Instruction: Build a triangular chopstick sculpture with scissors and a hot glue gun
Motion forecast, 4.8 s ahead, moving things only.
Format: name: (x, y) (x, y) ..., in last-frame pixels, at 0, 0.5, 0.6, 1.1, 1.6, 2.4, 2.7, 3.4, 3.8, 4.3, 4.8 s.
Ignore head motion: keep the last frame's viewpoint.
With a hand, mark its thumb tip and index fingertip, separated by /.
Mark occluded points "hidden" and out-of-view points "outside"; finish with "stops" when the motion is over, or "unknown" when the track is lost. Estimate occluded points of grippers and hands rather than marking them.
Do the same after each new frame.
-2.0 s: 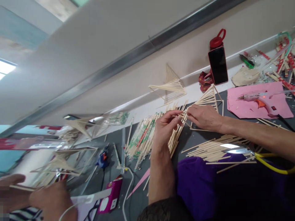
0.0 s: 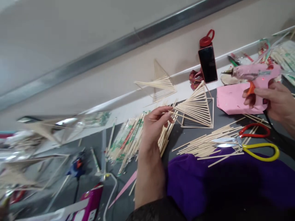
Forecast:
pink hot glue gun: (256, 76) (199, 96) (195, 97) (192, 95) (196, 92) (195, 99) (195, 100) (192, 101) stops
left hand: (172, 114)/(172, 109) (171, 114)/(168, 110) (171, 114)/(168, 111) (167, 115)/(164, 109) (159, 110)/(158, 113) (166, 117)/(164, 119) (166, 116)/(166, 115) (173, 117)/(170, 119) stops
right hand: (250, 91)/(248, 92) (196, 109)/(199, 108) (195, 108)/(197, 110) (191, 108)/(196, 111) (194, 104)/(199, 109) (195, 110)/(199, 113) (195, 111)/(199, 114) (194, 113)/(202, 118) stops

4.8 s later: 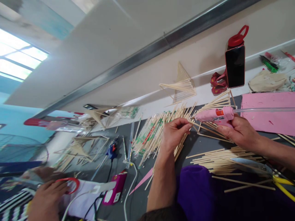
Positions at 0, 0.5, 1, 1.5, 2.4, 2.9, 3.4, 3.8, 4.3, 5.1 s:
pink hot glue gun: (219, 115) (219, 115) (219, 114) (222, 111) (280, 100) (273, 101) (272, 105) stops
right hand: (218, 127)/(227, 133) (218, 127)/(227, 133) (218, 126)/(227, 131) (221, 122)/(228, 128) (287, 128)/(271, 105) (275, 112)/(278, 110) (250, 146)/(248, 147) (255, 136)/(251, 138) (265, 139)/(260, 140) (248, 160)/(250, 163)

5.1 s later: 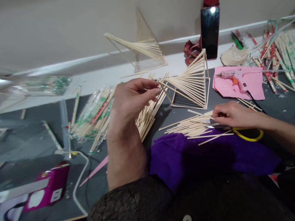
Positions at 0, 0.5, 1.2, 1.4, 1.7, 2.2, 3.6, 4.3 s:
wooden chopstick: (205, 115) (209, 81) (207, 82) (204, 83) (207, 80) (197, 83) (179, 96) (179, 95)
left hand: (160, 90)/(157, 87) (187, 106)/(187, 107) (195, 108)/(195, 112) (197, 110)/(197, 112) (195, 107)/(194, 113) (179, 106)/(177, 118) (160, 87)/(158, 82) (160, 87)/(155, 78)
right hand: (215, 119)/(216, 122) (202, 86)/(204, 90) (199, 90)/(203, 93) (198, 91)/(203, 94) (207, 77)/(206, 78) (205, 82)/(200, 94) (184, 89)/(182, 94) (182, 88)/(179, 93)

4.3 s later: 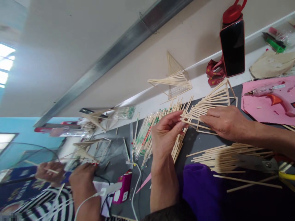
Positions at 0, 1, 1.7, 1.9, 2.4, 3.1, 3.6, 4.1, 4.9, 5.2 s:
left hand: (186, 121)/(182, 112) (186, 121)/(184, 115) (186, 121)/(184, 117) (187, 121)/(184, 117) (186, 121)/(182, 117) (187, 121)/(184, 117) (187, 121)/(184, 118) (186, 120)/(184, 116) stops
right hand: (207, 120)/(205, 123) (205, 123)/(203, 123) (205, 125)/(200, 124) (205, 125)/(201, 125) (204, 126)/(200, 125) (206, 127)/(201, 126) (204, 126)/(202, 126) (219, 112)/(217, 119) (231, 133)/(225, 129) (229, 135)/(224, 133)

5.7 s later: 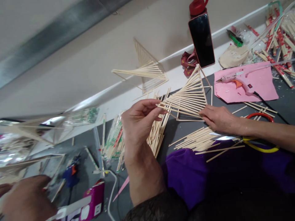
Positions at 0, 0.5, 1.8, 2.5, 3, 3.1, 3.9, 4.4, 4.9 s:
pink hot glue gun: (237, 80) (237, 80) (237, 80) (237, 80) (237, 80) (237, 80) (249, 69) (247, 88) (224, 111)
right hand: (204, 118)/(200, 117) (206, 119)/(202, 119) (208, 121)/(205, 121) (209, 120)/(205, 120) (247, 81)/(243, 82) (257, 73)/(251, 75) (248, 75)/(252, 80) (242, 100)/(239, 98) (226, 121)/(232, 126)

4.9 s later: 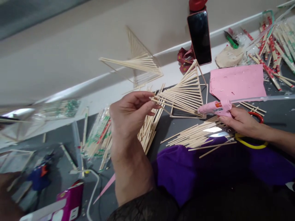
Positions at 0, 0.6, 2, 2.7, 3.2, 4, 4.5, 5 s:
pink hot glue gun: (218, 108) (198, 93) (183, 86) (183, 85) (184, 84) (183, 89) stops
left hand: (157, 101)/(154, 96) (156, 102)/(154, 97) (155, 102)/(152, 97) (155, 102)/(151, 97) (155, 102)/(148, 95) (155, 102)/(149, 95) (156, 102)/(152, 96) (156, 102)/(149, 93)
right hand: (220, 118)/(225, 123) (199, 107)/(206, 110) (182, 97)/(187, 98) (182, 96)/(187, 98) (184, 96)/(190, 99) (182, 100)/(185, 104) (182, 99)/(188, 103) (184, 99)/(188, 102)

